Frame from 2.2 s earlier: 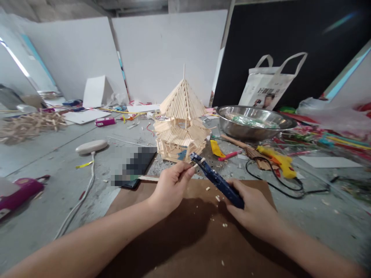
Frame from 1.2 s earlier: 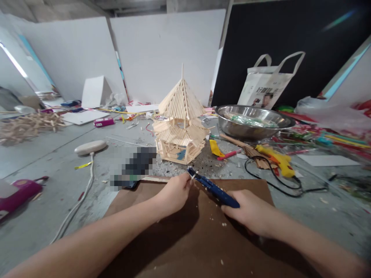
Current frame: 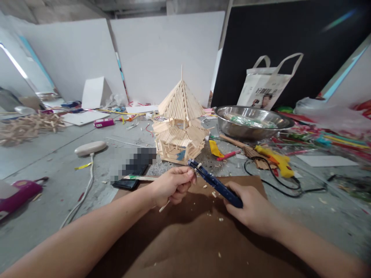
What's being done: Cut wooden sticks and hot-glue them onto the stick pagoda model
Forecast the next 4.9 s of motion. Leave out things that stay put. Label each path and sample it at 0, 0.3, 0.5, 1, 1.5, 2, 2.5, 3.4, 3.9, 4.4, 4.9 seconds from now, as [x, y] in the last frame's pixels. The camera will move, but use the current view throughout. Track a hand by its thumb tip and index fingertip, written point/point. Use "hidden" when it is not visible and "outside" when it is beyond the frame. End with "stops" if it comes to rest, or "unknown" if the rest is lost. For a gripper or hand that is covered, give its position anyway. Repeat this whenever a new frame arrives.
blue cutting pliers: [217, 185] [216, 184] [216, 187] [213, 189] [226, 175] [218, 182] stops
long wooden stick: [174, 196] [174, 195] [174, 197] [174, 200] [181, 186] stops
left hand: [194, 171]/[191, 182] [195, 170]/[193, 181] [196, 173]/[193, 185] [194, 176]/[192, 187] [194, 172]/[196, 180] [196, 172]/[199, 180] [195, 172]/[199, 179] [196, 173]/[194, 183] [196, 173]/[193, 184] [197, 173]/[191, 184] [196, 173]/[194, 183]
right hand: [228, 201]/[228, 203] [225, 200]/[224, 203] [226, 205]/[226, 210] [224, 206]/[231, 210] [230, 195]/[230, 194] [228, 200]/[219, 186] [229, 200]/[218, 186] [228, 200]/[217, 186] [228, 201]/[218, 188] [230, 202]/[217, 188] [229, 202]/[224, 198]

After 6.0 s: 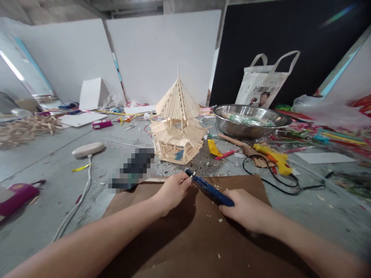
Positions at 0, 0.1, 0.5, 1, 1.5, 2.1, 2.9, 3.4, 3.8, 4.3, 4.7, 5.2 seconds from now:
blue cutting pliers: [212, 190] [213, 190] [216, 188] [214, 187] [222, 173] [225, 184] stops
yellow hot glue gun: [276, 156] [276, 156] [276, 156] [276, 156] [276, 156] [276, 156] [289, 145] [271, 104] hidden hidden hidden hidden
long wooden stick: [177, 188] [177, 188] [176, 190] [174, 199] stops
short wooden stick piece: hidden hidden hidden hidden hidden hidden hidden [189, 132] [176, 102] [183, 109] [184, 111] [184, 112]
left hand: [193, 178]/[192, 187] [193, 177]/[190, 186] [187, 189]/[188, 195] [186, 178]/[191, 175] [187, 178]/[189, 174] [188, 178]/[189, 177] [185, 168]/[186, 170] [185, 133]/[189, 133] [176, 99]/[178, 104] [182, 107]/[176, 112] [183, 107]/[180, 116] [185, 108]/[182, 117]
right hand: [223, 206]/[227, 211] [225, 207]/[227, 212] [226, 207]/[225, 206] [235, 198]/[226, 177] [225, 186]/[234, 170] [257, 158]/[266, 158] [286, 152]/[281, 157] [256, 125]/[252, 128] [225, 115]/[223, 113] [226, 115]/[225, 125] [224, 117]/[224, 127] [224, 117]/[224, 126]

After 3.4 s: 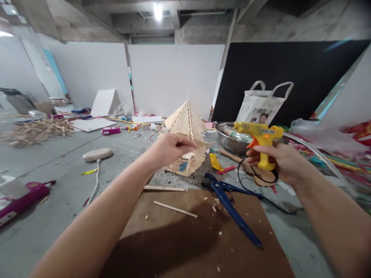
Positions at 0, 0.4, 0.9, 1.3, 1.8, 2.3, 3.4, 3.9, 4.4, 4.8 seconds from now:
yellow hot glue gun: [263, 137] [234, 119] [223, 120] [217, 122] [217, 124] [220, 124] [230, 123] stops
short wooden stick piece: [195, 148] [186, 121] [192, 127] [192, 128] [192, 130] [194, 131] [196, 130] stops
left hand: [192, 148]/[196, 148] [187, 119]/[187, 123] [191, 125]/[185, 129] [192, 125]/[188, 132] [193, 126]/[189, 133] [194, 128]/[190, 134] stops
right hand: [254, 146]/[251, 148] [227, 136]/[225, 134] [229, 136]/[227, 144] [227, 138]/[227, 146] [227, 138]/[226, 145] [227, 137]/[228, 144] [232, 134]/[231, 140] stops

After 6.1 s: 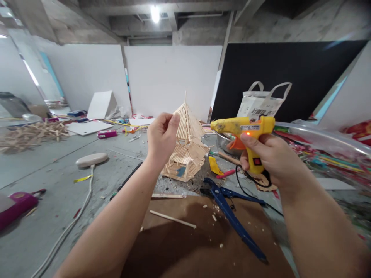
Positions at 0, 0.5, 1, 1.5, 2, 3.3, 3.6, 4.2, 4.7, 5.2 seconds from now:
yellow hot glue gun: [248, 131] [260, 124] [259, 124] [258, 125] [257, 125] [241, 135] [222, 130] [211, 132] [209, 132] [208, 133]
wooden stick pagoda model: [184, 143] [184, 143] [183, 141] [177, 140] stops
short wooden stick piece: [178, 115] [188, 159] [188, 158] hidden hidden hidden hidden hidden hidden hidden
short wooden stick piece: hidden hidden hidden hidden hidden [198, 172] [190, 150] [173, 122] [173, 126] [174, 128]
left hand: [178, 114]/[179, 123] [194, 167]/[189, 161] [189, 160]/[191, 157] [156, 151]/[154, 145] [147, 142]/[135, 133] [198, 174]/[200, 176] [187, 154]/[191, 154] [172, 120]/[168, 127] [173, 124]/[171, 132] [174, 125]/[171, 133]
right hand: [239, 134]/[236, 140] [253, 128]/[251, 130] [254, 127]/[250, 129] [255, 130]/[248, 131] [251, 129]/[247, 132] [232, 138]/[230, 143] [215, 134]/[217, 142] [208, 130]/[209, 143] [205, 130]/[205, 141] [204, 132]/[204, 140]

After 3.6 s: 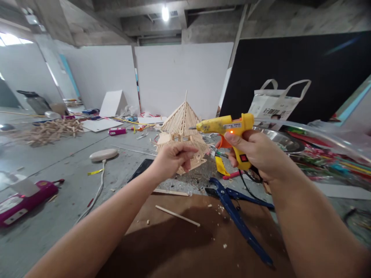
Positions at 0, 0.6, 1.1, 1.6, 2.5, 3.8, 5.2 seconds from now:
yellow hot glue gun: [231, 130] [219, 132] [217, 132] [215, 133] [215, 132] [220, 131] [241, 117]
short wooden stick piece: [197, 150] [181, 121] [181, 126] [182, 127] [183, 129] stops
left hand: [194, 153]/[198, 153] [180, 120]/[176, 126] [180, 124]/[179, 131] [182, 124]/[178, 132] [183, 127]/[179, 134] stops
right hand: [223, 135]/[225, 142] [216, 130]/[216, 143] [213, 130]/[213, 141] [211, 132]/[212, 140] [211, 132]/[213, 141] [214, 130]/[215, 138] [239, 118]/[237, 121]

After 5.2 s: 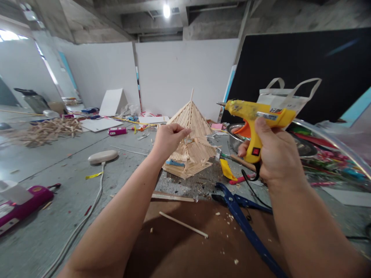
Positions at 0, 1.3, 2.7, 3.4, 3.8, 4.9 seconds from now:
yellow hot glue gun: [258, 120] [271, 112] [307, 126] [305, 126] [305, 125] [302, 127]
short wooden stick piece: [191, 131] [235, 153] hidden hidden hidden hidden
left hand: [191, 130]/[185, 137] [238, 155]/[231, 164] [242, 231]/[239, 212] [223, 187]/[221, 183] [225, 181]/[220, 180] [215, 179]/[215, 174]
right hand: [256, 120]/[252, 124] [272, 111]/[259, 118] [312, 125]/[293, 128] [309, 127]/[292, 129] [308, 127]/[289, 128] [304, 128]/[291, 130]

